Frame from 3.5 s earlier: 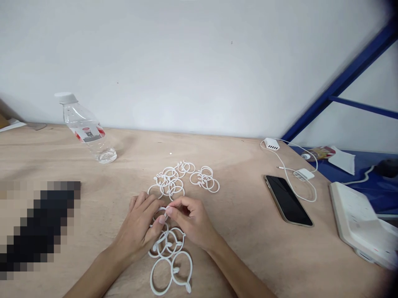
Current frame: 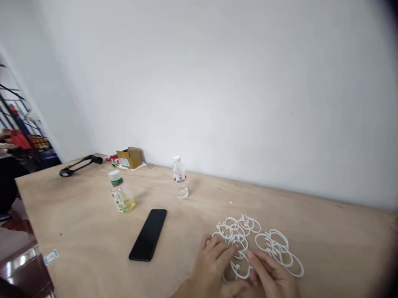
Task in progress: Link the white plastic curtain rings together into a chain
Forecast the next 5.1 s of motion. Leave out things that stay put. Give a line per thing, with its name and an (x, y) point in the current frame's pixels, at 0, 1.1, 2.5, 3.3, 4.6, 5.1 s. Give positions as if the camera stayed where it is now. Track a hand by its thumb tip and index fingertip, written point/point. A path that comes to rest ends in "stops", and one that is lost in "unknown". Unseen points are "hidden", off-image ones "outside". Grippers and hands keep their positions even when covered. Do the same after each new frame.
white plastic curtain ring: (241, 265) (230, 270) hidden hidden hidden hidden
white plastic curtain ring: hidden (219, 240) (232, 259) hidden hidden hidden
white plastic curtain ring: hidden hidden hidden (238, 263) (226, 252) (231, 256)
left hand: (250, 290)/(241, 250) (220, 251)/(222, 243) (230, 262)/(236, 249) (226, 260)/(231, 268) (228, 249)/(223, 244) (225, 249)/(223, 246)
right hand: (245, 253)/(247, 264) (242, 268)/(234, 270) (241, 258)/(237, 258) (250, 265)/(245, 254) (232, 270)/(230, 275) (238, 268)/(234, 278)

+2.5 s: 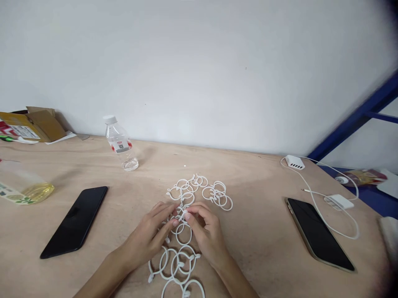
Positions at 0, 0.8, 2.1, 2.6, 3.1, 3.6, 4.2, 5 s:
white plastic curtain ring: hidden (187, 215) (174, 211) (178, 213) (178, 214) (178, 226) hidden hidden
left hand: (176, 219)/(184, 205) (173, 218)/(178, 223) (175, 209)/(173, 204) (173, 209)/(172, 207) (174, 212)/(178, 218) (185, 227)/(186, 224) (170, 218)/(178, 217) (167, 206)/(174, 200)
right hand: (187, 212)/(183, 214) (196, 213)/(193, 206) (179, 224)/(176, 229) (184, 222)/(179, 231) (181, 219)/(178, 205) (184, 213)/(181, 218) (194, 214)/(183, 202) (185, 212)/(179, 208)

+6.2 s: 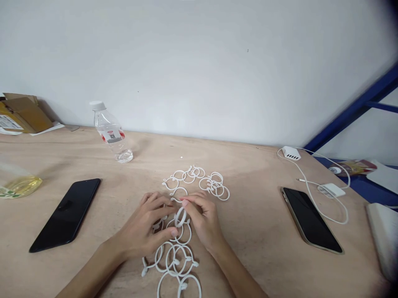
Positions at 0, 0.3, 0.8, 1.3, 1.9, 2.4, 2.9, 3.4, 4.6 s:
white plastic curtain ring: (180, 195) (180, 195) (167, 204) (176, 206) (174, 207) (180, 206) (190, 208) hidden hidden
white plastic curtain ring: hidden hidden hidden hidden hidden hidden (160, 187) (176, 207) (178, 210)
left hand: (179, 227)/(183, 216) (168, 204)/(173, 211) (170, 206)/(175, 189) (175, 217)/(181, 197) (176, 217)/(188, 201) (169, 197)/(175, 185) (171, 189)/(162, 192) (179, 210)/(175, 200) (170, 189)/(166, 178)
right hand: (185, 199)/(177, 200) (186, 205)/(177, 195) (182, 202)/(177, 202) (183, 201)/(176, 201) (182, 200)/(179, 203) (185, 200)/(181, 202) (184, 200)/(181, 203) (184, 197)/(178, 195) (184, 207)/(179, 210)

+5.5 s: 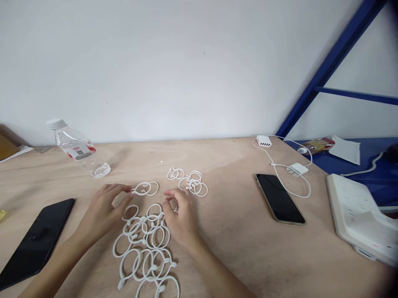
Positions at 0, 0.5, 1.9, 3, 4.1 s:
white plastic curtain ring: (142, 189) (158, 203) (156, 209) hidden hidden
white plastic curtain ring: (152, 188) (151, 188) (151, 188) (151, 188) (155, 213)
left hand: (134, 193)/(133, 192) (149, 205)/(156, 200) (152, 208)/(160, 206) (152, 189)/(153, 191) (158, 212)/(157, 203)
right hand: (168, 201)/(162, 196) (163, 197)/(159, 197) (159, 202)/(155, 218) (169, 198)/(170, 211) (163, 200)/(158, 209)

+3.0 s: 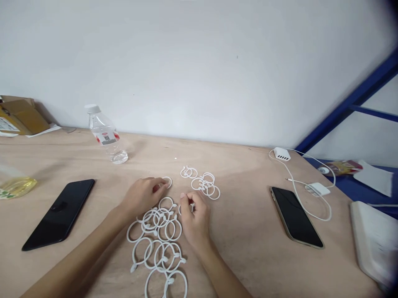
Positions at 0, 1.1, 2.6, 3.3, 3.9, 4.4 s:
white plastic curtain ring: (166, 183) (172, 207) hidden hidden hidden hidden
white plastic curtain ring: (197, 184) (197, 184) (181, 188) (168, 207) hidden hidden
white plastic curtain ring: (186, 172) (186, 172) (186, 172) (186, 172) (185, 172) (186, 181)
left hand: (168, 184)/(166, 185) (173, 207)/(172, 199) (171, 209)/(171, 188) (170, 208)/(175, 200) (194, 174)/(189, 173) (184, 187)/(183, 190)
right hand: (184, 195)/(184, 208) (179, 196)/(173, 204) (188, 194)/(189, 190) (174, 202)/(171, 204) (176, 205)/(174, 204) (198, 184)/(191, 181)

